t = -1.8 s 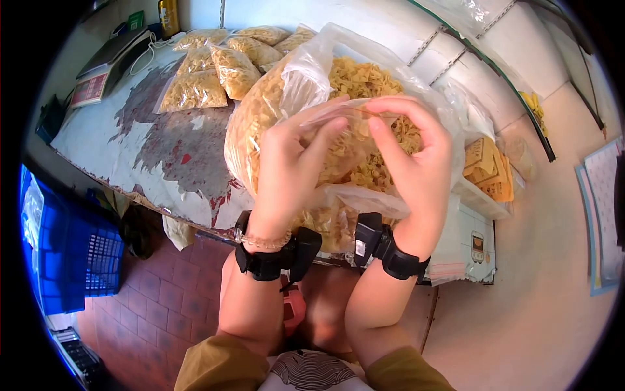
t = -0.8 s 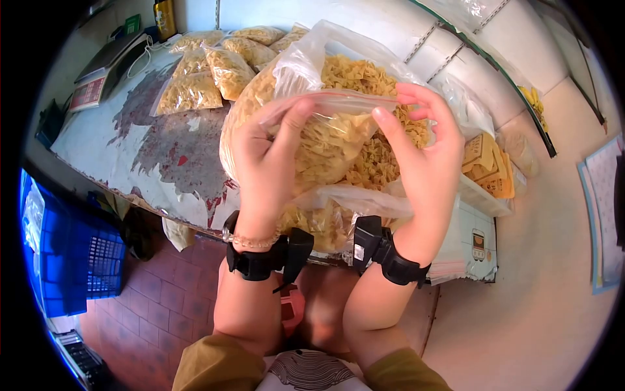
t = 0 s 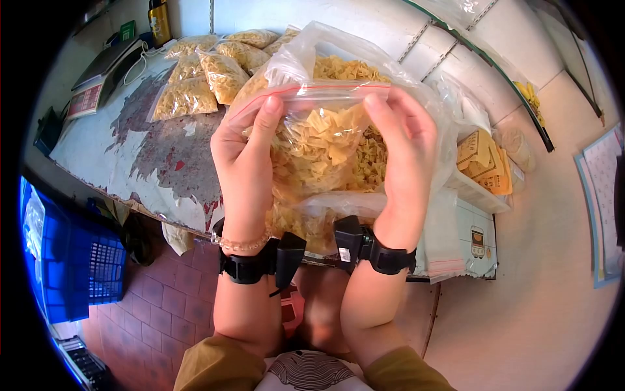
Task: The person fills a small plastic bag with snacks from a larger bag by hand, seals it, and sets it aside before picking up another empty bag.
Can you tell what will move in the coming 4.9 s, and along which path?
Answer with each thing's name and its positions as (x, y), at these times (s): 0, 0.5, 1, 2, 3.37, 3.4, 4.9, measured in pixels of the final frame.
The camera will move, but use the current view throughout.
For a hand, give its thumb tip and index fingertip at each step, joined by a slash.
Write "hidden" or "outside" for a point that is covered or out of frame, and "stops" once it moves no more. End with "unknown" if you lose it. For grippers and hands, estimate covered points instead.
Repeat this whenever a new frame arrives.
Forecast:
small zip bag filled with yellow snacks: (317, 142) (316, 144) (317, 148) (329, 149) (309, 122) (304, 122) (311, 143)
left hand: (277, 91)/(294, 86) (276, 94)/(294, 87) (287, 97)/(299, 83) (295, 105)/(293, 101) (262, 93)/(285, 86) (254, 91)/(278, 83) (279, 107)/(282, 80)
right hand: (367, 92)/(366, 93) (356, 96)/(355, 96) (347, 104)/(352, 98) (364, 128)/(369, 125) (330, 76)/(352, 67) (321, 77)/(343, 67) (315, 112)/(323, 95)

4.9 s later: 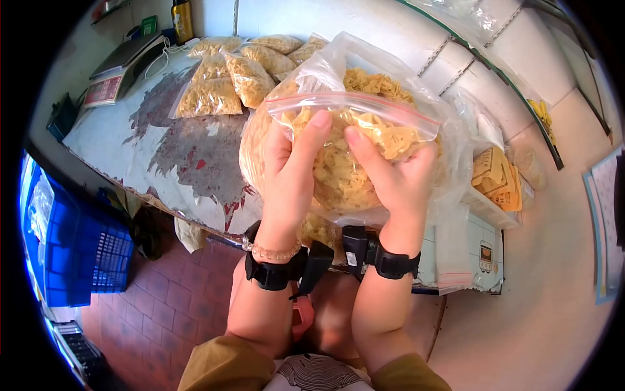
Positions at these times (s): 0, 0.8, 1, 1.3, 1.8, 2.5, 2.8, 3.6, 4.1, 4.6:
small zip bag filled with yellow snacks: (347, 154) (356, 163) (355, 164) (355, 164) (303, 128) (308, 132) (353, 161) (357, 175) (345, 165) (406, 148)
left hand: (319, 118)/(320, 92) (355, 129)/(359, 115) (346, 122)/(350, 112) (348, 124)/(351, 119) (238, 105)/(243, 94) (254, 96)/(248, 82) (332, 127)/(331, 120) (332, 133)/(331, 140) (297, 104)/(320, 119) (391, 195)/(378, 138)
right hand: (352, 126)/(360, 110) (373, 127)/(382, 119) (369, 128)/(378, 126) (370, 126)/(376, 122) (324, 145)/(336, 114) (304, 173)/(320, 121) (335, 193)/(345, 143) (347, 120)/(342, 112) (365, 122)/(385, 131) (477, 122)/(472, 158)

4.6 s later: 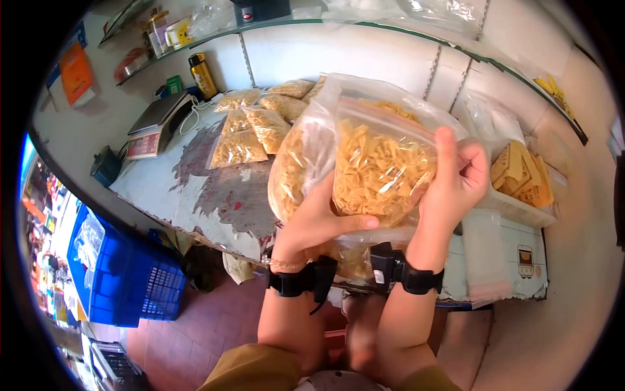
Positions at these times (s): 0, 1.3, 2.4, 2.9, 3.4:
small zip bag filled with yellow snacks: (383, 168) (261, 170) hidden hidden hidden
empty clear zip bag: (485, 259) (485, 259) (492, 265) (484, 263) (517, 187)
left hand: (379, 213)/(366, 164) (218, 171)/(239, 145) (398, 238)/(397, 220) (397, 230)/(390, 227) (343, 178)/(339, 162)
right hand: (440, 124)/(451, 161) (256, 203)/(270, 151) (475, 217)/(484, 212) (483, 225)/(479, 224) (531, 177)/(526, 167)

